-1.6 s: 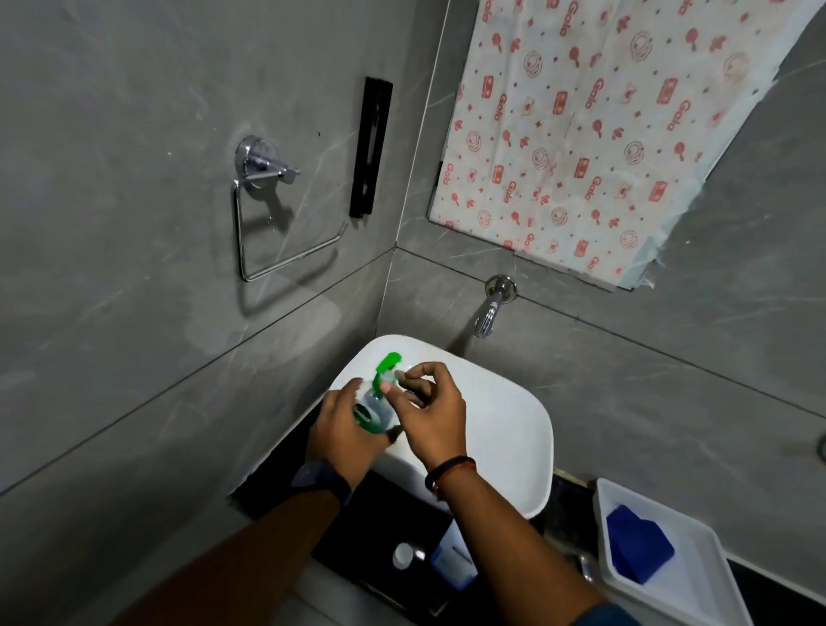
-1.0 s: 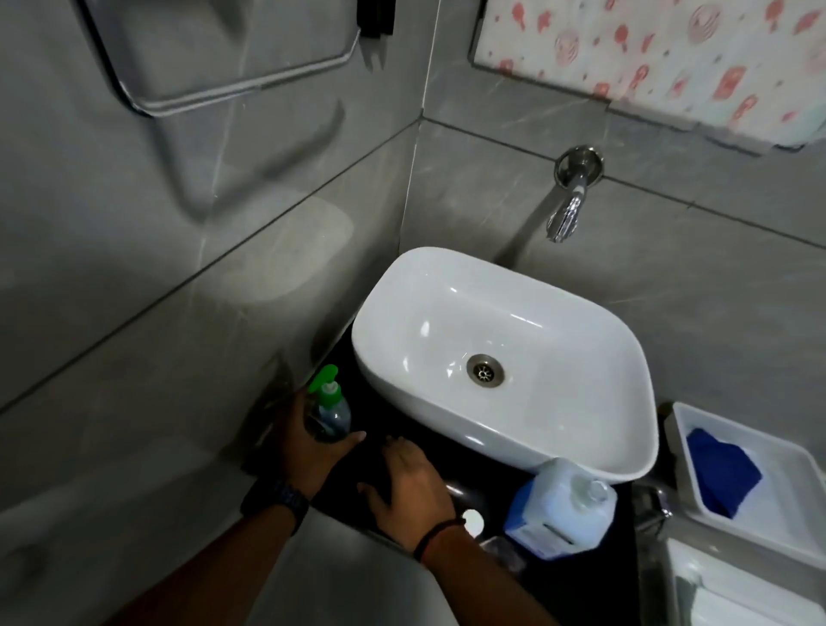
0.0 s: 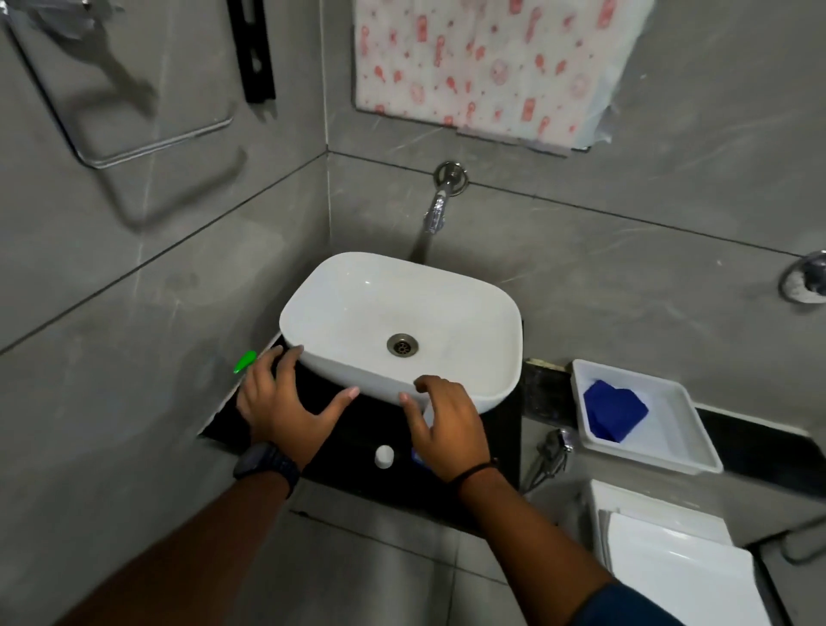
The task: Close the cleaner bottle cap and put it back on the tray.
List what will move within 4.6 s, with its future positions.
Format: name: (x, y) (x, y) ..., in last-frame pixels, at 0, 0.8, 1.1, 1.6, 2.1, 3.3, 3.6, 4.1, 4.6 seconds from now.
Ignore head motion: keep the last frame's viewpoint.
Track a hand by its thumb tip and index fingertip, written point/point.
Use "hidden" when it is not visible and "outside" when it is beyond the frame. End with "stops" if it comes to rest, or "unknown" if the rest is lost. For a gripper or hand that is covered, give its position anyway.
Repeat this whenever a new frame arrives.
cleaner bottle with blue liquid: (423, 432) (442, 437) (450, 433) (466, 421) (475, 416) (519, 373) (560, 330) (655, 376) (671, 390)
small white bottle cap: (383, 456) (385, 456) (402, 442) (441, 411) (486, 376) (551, 318) (599, 275) (691, 346) (692, 368)
left hand: (352, 385)/(301, 353) (395, 459)/(391, 445) (439, 390)/(427, 369) (483, 390)/(492, 365) (462, 369)/(460, 346) (503, 408)/(499, 338) (547, 360)/(534, 325) (622, 386)/(607, 344) (610, 406)/(592, 360)
right hand: (403, 395)/(415, 386) (430, 450)/(453, 407) (438, 446)/(464, 403) (449, 437)/(482, 397) (462, 436)/(493, 392) (518, 390)/(530, 349) (552, 330)/(574, 308) (649, 369)/(687, 364) (662, 386)/(692, 381)

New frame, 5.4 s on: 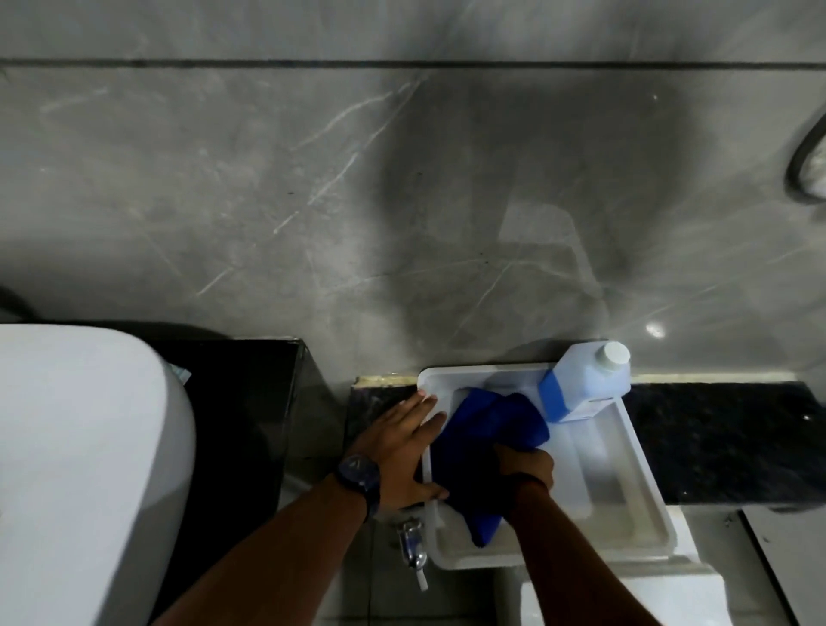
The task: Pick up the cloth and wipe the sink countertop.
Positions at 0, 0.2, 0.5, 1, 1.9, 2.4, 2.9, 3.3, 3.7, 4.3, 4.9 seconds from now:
blue cloth: (483, 456) (485, 449) (461, 530) outside outside outside outside outside outside outside outside
left hand: (449, 485)/(445, 401) (431, 494)/(424, 408) (354, 595)/(359, 519) outside outside outside outside outside outside outside outside
right hand: (493, 444)/(514, 456) (491, 444)/(505, 424) (473, 487)/(501, 467) outside outside outside outside outside outside outside outside

